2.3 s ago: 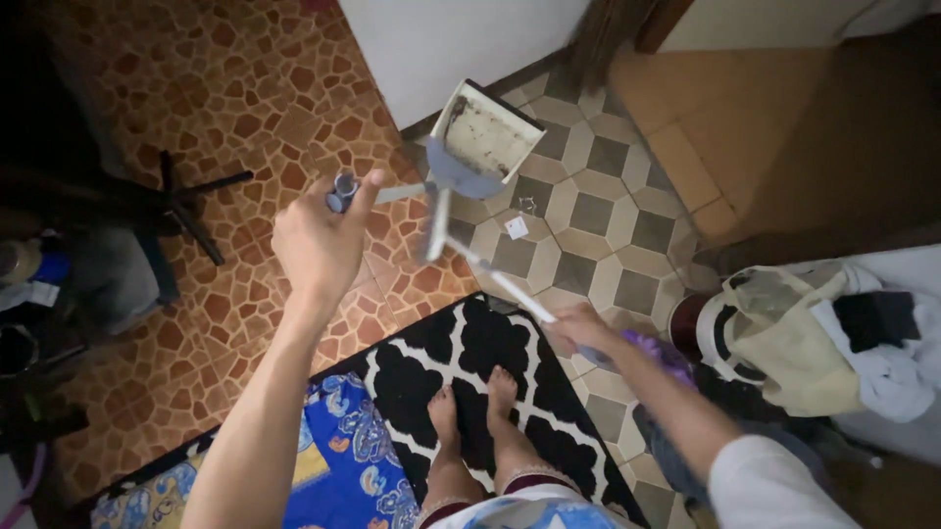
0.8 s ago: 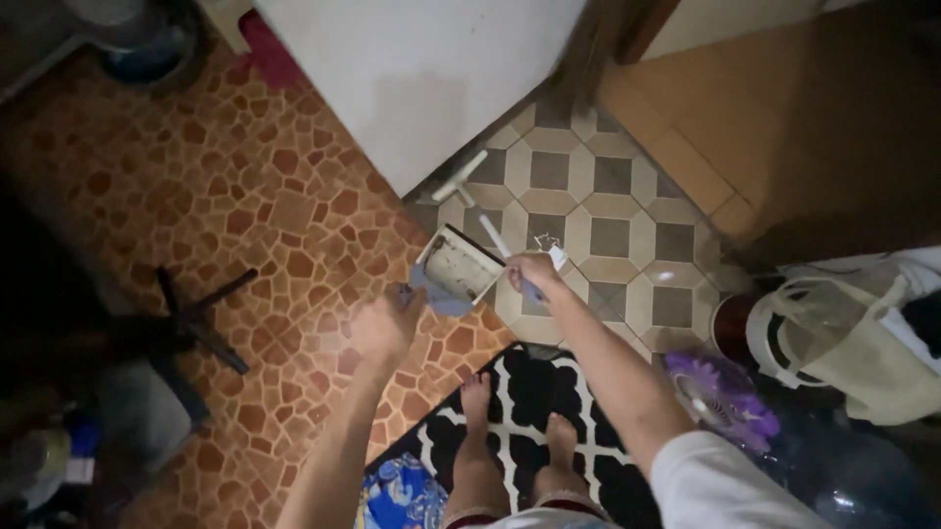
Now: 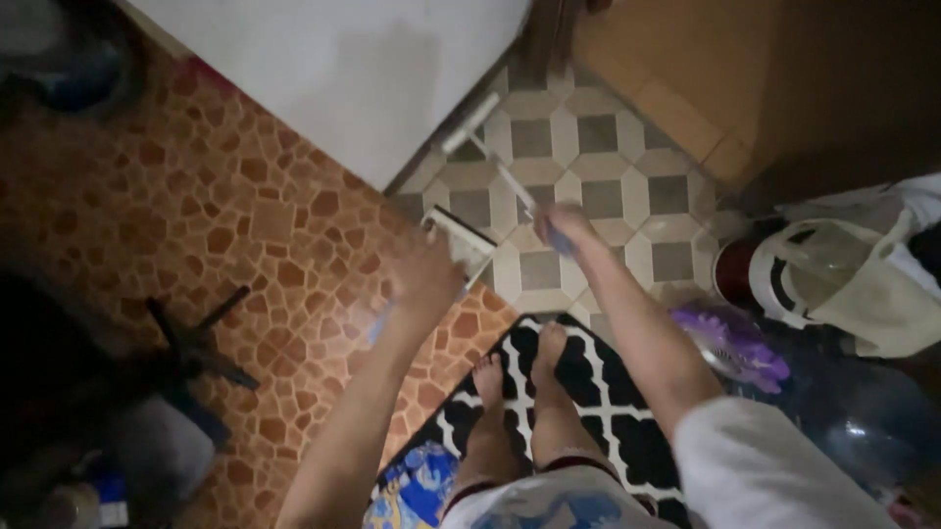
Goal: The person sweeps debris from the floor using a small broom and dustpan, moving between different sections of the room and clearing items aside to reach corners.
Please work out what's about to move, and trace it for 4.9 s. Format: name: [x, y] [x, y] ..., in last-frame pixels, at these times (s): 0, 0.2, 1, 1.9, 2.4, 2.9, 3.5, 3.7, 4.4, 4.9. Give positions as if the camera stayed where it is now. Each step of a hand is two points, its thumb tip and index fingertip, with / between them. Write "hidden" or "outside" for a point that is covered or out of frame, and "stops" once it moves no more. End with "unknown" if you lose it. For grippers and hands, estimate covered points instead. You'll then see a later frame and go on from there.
small white broom with gray grip: [496, 163] [529, 145] [585, 88] [556, 59] [534, 102] [565, 116] [587, 61] [597, 60] [623, 185] [596, 93]
brown stick broom: [544, 41] [544, 41] [544, 41] outside outside outside outside outside outside outside
left hand: [461, 268]/[438, 229] [560, 237]/[544, 204] outside outside outside outside outside outside outside outside
right hand: [539, 209]/[542, 224] [562, 193]/[562, 200] [617, 121]/[619, 125] [605, 111]/[594, 112] [581, 188]/[581, 195] [598, 178]/[598, 190] [612, 132]/[615, 130] [628, 132]/[629, 126] [648, 281]/[660, 267] [627, 164]/[623, 175]

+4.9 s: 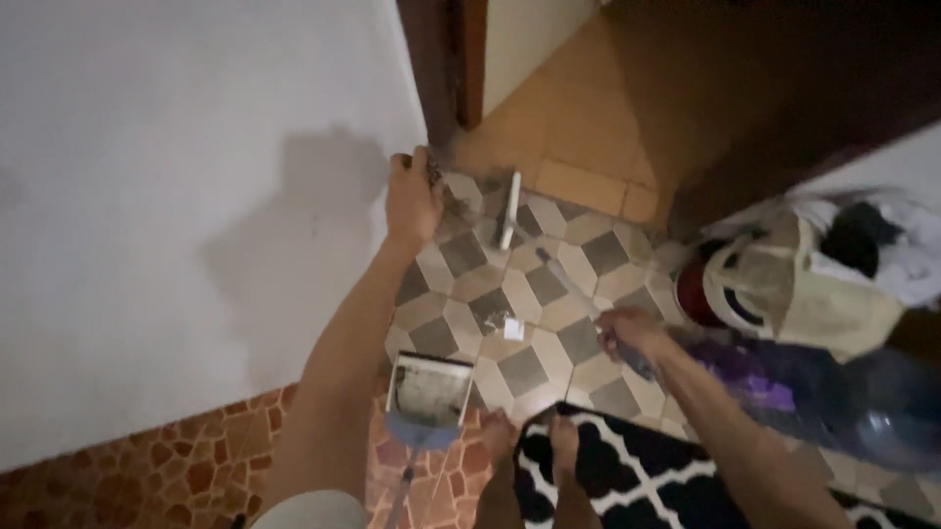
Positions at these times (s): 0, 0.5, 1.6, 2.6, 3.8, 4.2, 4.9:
white and gray long-handled dustpan: [428, 403] [428, 403] [428, 403] [451, 379] [488, 359] [484, 368] [476, 377]
small white broom with gray grip: [543, 256] [546, 277] [582, 259] [511, 293] [572, 351] [536, 406] [533, 410]
brown stick broom: [445, 191] [431, 160] [495, 195] stops
left hand: [441, 181]/[428, 152] [425, 103]/[404, 69] [510, 235]/[516, 208] [399, 405]/[380, 405] [486, 336]/[466, 332] [493, 327]/[475, 324] [476, 344]/[454, 347]
right hand: [598, 318]/[598, 328] [628, 340]/[635, 352] [617, 352]/[618, 336] [552, 347]/[549, 336] [609, 440]/[609, 419] [632, 524]/[626, 487] [616, 513]/[605, 490]

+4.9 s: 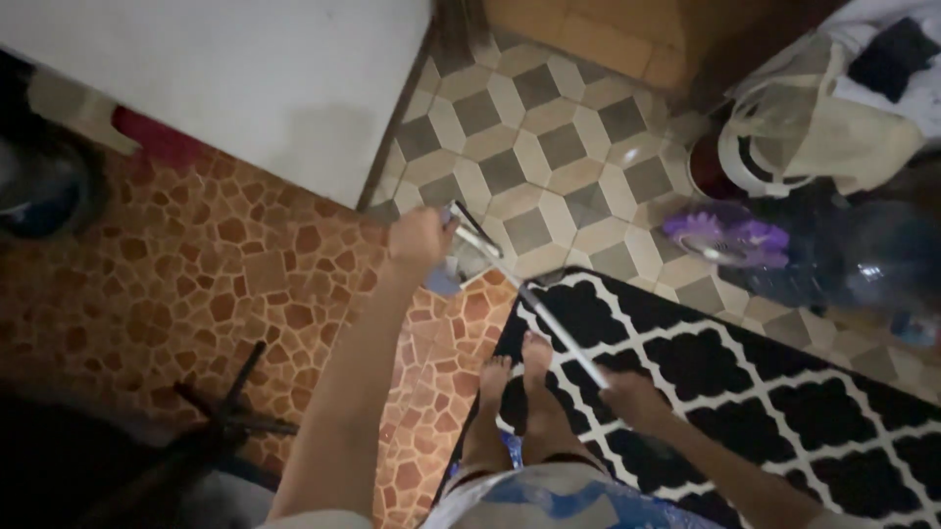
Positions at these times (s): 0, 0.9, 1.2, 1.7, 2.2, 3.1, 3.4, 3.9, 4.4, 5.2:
white and gray long-handled dustpan: [463, 260] [456, 270] [443, 284] [440, 298] [451, 257] [462, 220] [455, 216] [464, 193] [469, 190] [513, 225]
small white broom with gray grip: [526, 294] [526, 291] [565, 204] [510, 319] [529, 324] [679, 288] [496, 351] [461, 311] [527, 320] [628, 303]
left hand: [460, 226]/[438, 230] [446, 241]/[427, 241] [418, 271]/[410, 258] [421, 270]/[402, 265] [422, 255]/[401, 254] [413, 225]/[390, 241] [380, 238]/[355, 251] [351, 249]/[338, 263] [372, 251]/[350, 261] [427, 264]/[402, 271]
right hand: [602, 386]/[594, 366] [604, 389]/[602, 366] [599, 282]/[605, 273] [603, 414]/[591, 390] [634, 433]/[627, 389] [746, 421]/[737, 412] [591, 420]/[581, 414] [532, 351]/[528, 350] [618, 412]/[624, 414] [716, 376]/[715, 374]

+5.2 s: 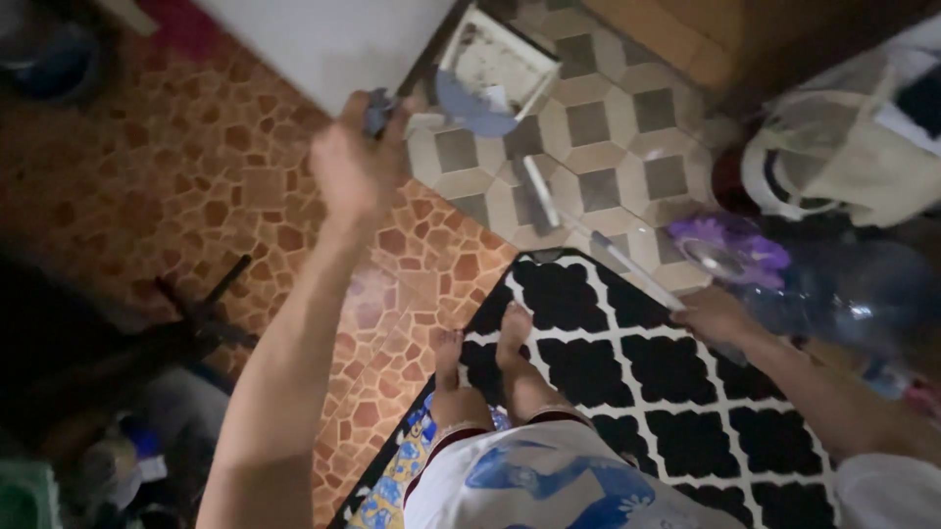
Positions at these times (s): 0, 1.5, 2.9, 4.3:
white and gray long-handled dustpan: [493, 76] [366, 121] outside outside
small white broom with gray grip: [600, 241] [346, 370] [433, 162] [583, 113]
left hand: [402, 99]/[377, 109] [311, 154]/[289, 160] outside/[281, 15] [352, 8]/[338, 28]
right hand: [673, 315]/[673, 317] [431, 397]/[428, 394] [474, 223]/[480, 232] [613, 215]/[608, 222]

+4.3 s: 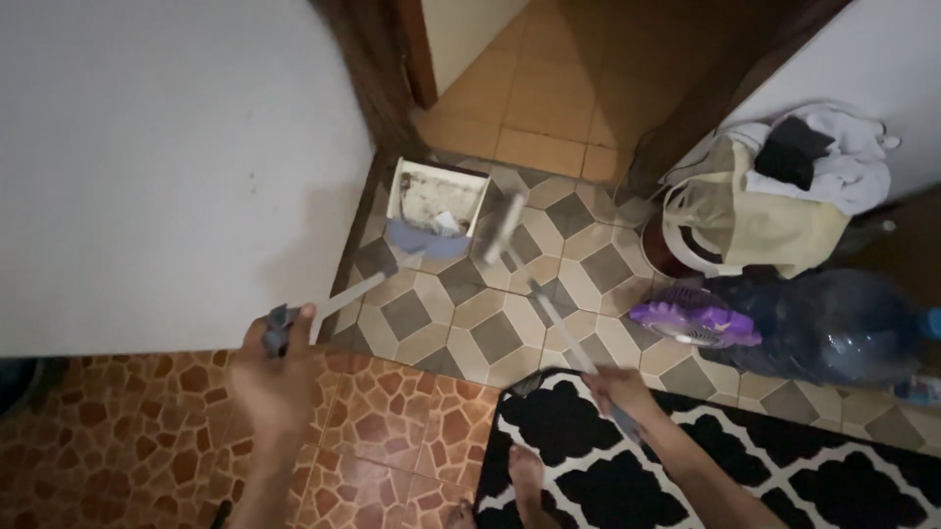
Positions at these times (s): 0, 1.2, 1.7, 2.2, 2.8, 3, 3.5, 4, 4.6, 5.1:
white and gray long-handled dustpan: [434, 210] [472, 272] [440, 287] [424, 285] [428, 270] [416, 272] [397, 272] [394, 272] [400, 306] [456, 229]
small white broom with gray grip: [535, 288] [608, 294] [576, 383] [501, 412] [372, 401] [411, 378] [432, 344] [501, 386] [528, 320] [483, 385]
left hand: [305, 314]/[295, 327] [282, 310]/[267, 308] [268, 300]/[254, 296] [258, 301]/[242, 303] [242, 291]/[230, 297] [226, 298]/[210, 300] [204, 313]/[188, 310] [191, 323]/[174, 322] [186, 363]/[166, 356] [244, 276]/[231, 275]
right hand: [591, 378]/[589, 386] [606, 383]/[611, 369] [575, 506]/[590, 486] [482, 525]/[498, 507] [402, 499]/[400, 492] [446, 463]/[441, 467] [451, 430]/[446, 438] [536, 503]/[526, 496] [531, 421]/[537, 411] outside/[514, 517]

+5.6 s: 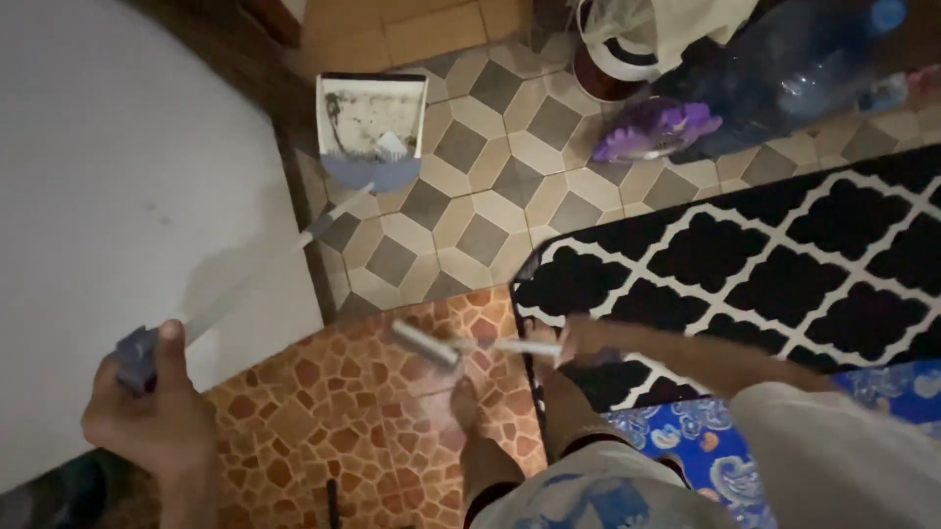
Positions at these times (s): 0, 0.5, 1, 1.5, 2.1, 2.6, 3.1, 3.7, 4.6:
white and gray long-handled dustpan: [370, 132] [393, 132] [387, 129] [370, 167] [343, 249] [304, 313] [302, 312] [306, 321] [298, 320]
small white broom with gray grip: [485, 344] [501, 250] [448, 276] [521, 215] [476, 217] [460, 288] [443, 308] [443, 283] [417, 298]
left hand: [171, 336]/[168, 342] [235, 317]/[226, 328] [205, 333]/[209, 344] [152, 347]/[151, 365] [142, 362]/[126, 370] [196, 330]/[179, 326] [260, 314]/[237, 315] [270, 329]/[245, 331] [263, 331]/[248, 330]
right hand: [567, 359]/[579, 359] [596, 292]/[600, 289] [522, 307]/[524, 312] [630, 277]/[621, 271] [540, 299]/[537, 281] [500, 420]/[512, 388] [456, 391]/[465, 383] [468, 382]/[473, 357] [440, 387]/[447, 375]

